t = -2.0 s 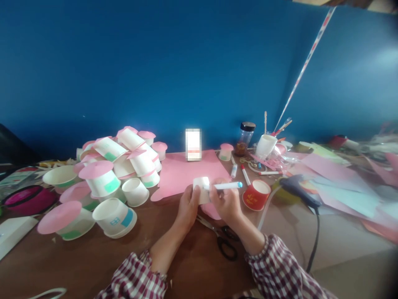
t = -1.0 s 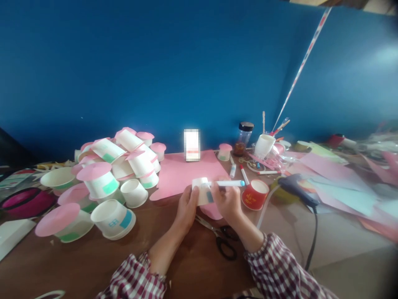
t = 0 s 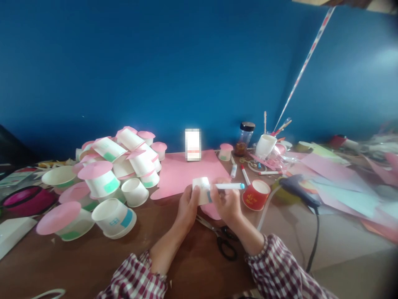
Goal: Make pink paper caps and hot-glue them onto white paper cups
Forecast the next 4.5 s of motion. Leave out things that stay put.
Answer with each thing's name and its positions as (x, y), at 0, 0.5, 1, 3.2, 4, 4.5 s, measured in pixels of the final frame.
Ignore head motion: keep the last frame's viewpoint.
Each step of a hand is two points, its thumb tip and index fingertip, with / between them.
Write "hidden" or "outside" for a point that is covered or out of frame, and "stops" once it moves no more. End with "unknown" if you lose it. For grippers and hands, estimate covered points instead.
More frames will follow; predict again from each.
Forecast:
white paper cup with blue patch: (201, 190) (202, 191) (203, 191) (194, 187) (194, 183) (196, 182)
white marker with blue end: (227, 186) (227, 185) (229, 184) hidden (221, 196) (220, 194)
left hand: (198, 186)/(202, 188) (198, 186)/(202, 188) (198, 186)/(202, 187) (184, 183)/(195, 184) (183, 181)/(198, 180) (196, 186)/(199, 179)

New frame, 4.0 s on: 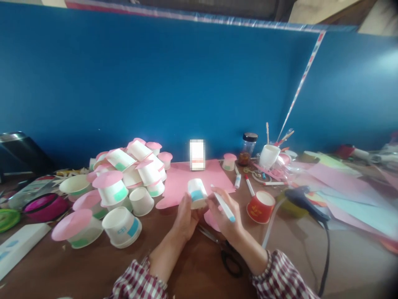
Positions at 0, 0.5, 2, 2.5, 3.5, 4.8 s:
white marker with blue end: (225, 207) (224, 204) (226, 206) (225, 208) (229, 198) (228, 200)
left hand: (188, 191)/(202, 190) (200, 196)/(203, 189) (196, 194)/(206, 192) (193, 191)/(206, 191) (188, 188)/(199, 191) (182, 189)/(202, 193)
right hand: (210, 200)/(211, 191) (211, 199)/(210, 192) (213, 199)/(212, 191) (211, 200)/(210, 193) (216, 198)/(215, 200) (217, 199)/(215, 203)

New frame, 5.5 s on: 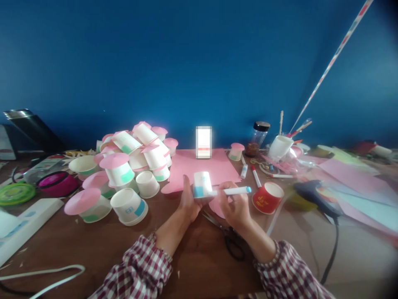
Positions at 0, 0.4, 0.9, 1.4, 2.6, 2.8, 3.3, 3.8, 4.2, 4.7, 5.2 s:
white paper cup with blue patch: (202, 185) (202, 185) (202, 185) (201, 185) (200, 185) (200, 185) (200, 186) (207, 191) (208, 184) (197, 199) (107, 189)
white marker with blue end: (231, 192) (229, 190) (231, 188) (232, 187) (234, 185) (234, 184) (240, 183) (237, 185) (234, 186) (235, 185) (233, 188)
left hand: (187, 175)/(207, 181) (186, 175)/(205, 181) (187, 175)/(207, 182) (187, 177)/(207, 181) (190, 178)/(204, 180) (191, 178)/(203, 180) (197, 181)/(205, 181) (195, 177)/(215, 182) (199, 177)/(214, 177) (202, 210)/(193, 189) (132, 200)/(88, 183)
right hand: (220, 191)/(218, 194) (220, 191)/(217, 193) (221, 188)/(219, 191) (222, 188)/(220, 191) (225, 185)/(222, 189) (225, 185)/(222, 188) (232, 179)/(229, 184) (230, 178)/(226, 173) (226, 179)/(222, 174) (227, 179)/(224, 173) (224, 180)/(221, 175)

